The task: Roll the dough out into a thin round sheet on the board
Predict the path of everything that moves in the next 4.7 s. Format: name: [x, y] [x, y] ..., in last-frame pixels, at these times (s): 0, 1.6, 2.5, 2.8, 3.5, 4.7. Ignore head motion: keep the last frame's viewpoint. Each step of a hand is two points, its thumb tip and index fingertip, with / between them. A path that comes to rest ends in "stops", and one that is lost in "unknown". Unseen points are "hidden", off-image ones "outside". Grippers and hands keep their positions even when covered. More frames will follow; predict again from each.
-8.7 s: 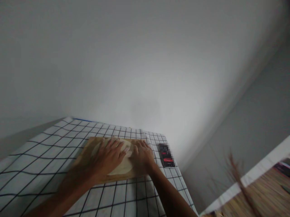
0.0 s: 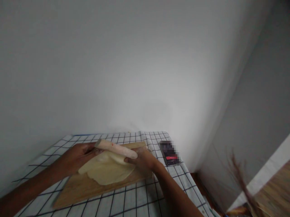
wooden rolling pin: [117, 149] [131, 160] [141, 133] [142, 133] [143, 131] [136, 139]
pale round dough sheet: [109, 167] hidden [113, 165] [114, 165] [114, 162] [114, 162]
right hand: [127, 161]/[131, 161] [136, 168]/[137, 170] [140, 146]/[141, 149] [141, 145]/[141, 148] [142, 144]/[142, 148] [141, 151]/[143, 150]

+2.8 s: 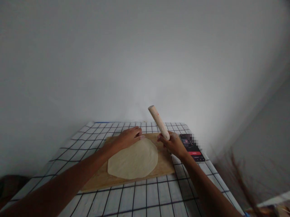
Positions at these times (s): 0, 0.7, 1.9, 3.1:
wooden rolling pin: [159, 123] [161, 121] [153, 129] [157, 159]
left hand: [143, 136]/[140, 137] [141, 143]/[145, 144] [128, 146]/[138, 141] [156, 146]/[160, 142]
right hand: [159, 137]/[159, 139] [160, 135]/[161, 139] [159, 143]/[161, 142] [175, 169]/[171, 158]

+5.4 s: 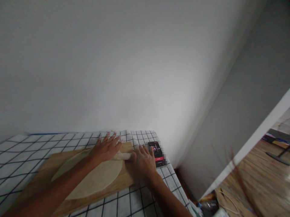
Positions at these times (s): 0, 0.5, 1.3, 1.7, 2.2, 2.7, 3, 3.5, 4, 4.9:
wooden rolling pin: [118, 156] [117, 164] [117, 155] [116, 151] [114, 170] [108, 181] [113, 170] [119, 150] [117, 149] [101, 185]
left hand: [119, 147]/[121, 141] [116, 156]/[118, 146] [114, 152]/[118, 145] [114, 144]/[115, 141] [110, 172]/[116, 157] [94, 200]/[105, 177] [106, 173]/[114, 159] [117, 140]/[123, 138] [121, 139]/[123, 138] [86, 205]/[98, 176]
right hand: [134, 154]/[134, 151] [132, 170]/[132, 158] [130, 142]/[131, 140] [129, 139]/[130, 141] [131, 171]/[129, 166] [131, 186]/[129, 173] [133, 168]/[133, 162] [132, 148]/[133, 147] [130, 152]/[134, 150] [119, 169]/[118, 159]

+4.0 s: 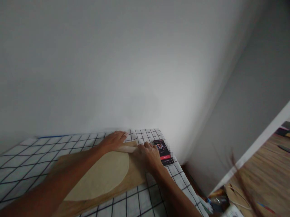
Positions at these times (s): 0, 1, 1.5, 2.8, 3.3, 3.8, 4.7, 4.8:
wooden rolling pin: [124, 148] [111, 184] [113, 172] [101, 184] [103, 167] [104, 172] [102, 168] [107, 163]
left hand: [127, 138]/[129, 137] [98, 204]/[106, 176] [102, 167]/[109, 153] unknown
right hand: [136, 151]/[140, 149] [127, 168]/[125, 158] [128, 162]/[128, 157] [118, 188]/[115, 170] [123, 165]/[117, 164] [116, 175]/[110, 166] [111, 173]/[109, 161] [114, 173]/[112, 160]

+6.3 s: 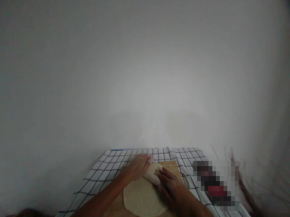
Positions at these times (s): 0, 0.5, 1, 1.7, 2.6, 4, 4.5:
wooden rolling pin: [152, 178] [162, 164] [159, 177] [159, 174] [163, 186] [158, 183] [150, 191]
left hand: [150, 161]/[152, 162] [163, 152]/[160, 149] [155, 174]/[157, 164] [152, 172]/[155, 164] [161, 201]/[161, 181] [154, 192]/[157, 179] unknown
right hand: [161, 188]/[155, 175] [177, 167]/[172, 163] [172, 170]/[168, 170] [171, 169]/[170, 167] [168, 172]/[169, 168] [166, 176]/[166, 171] [169, 190]/[168, 178]

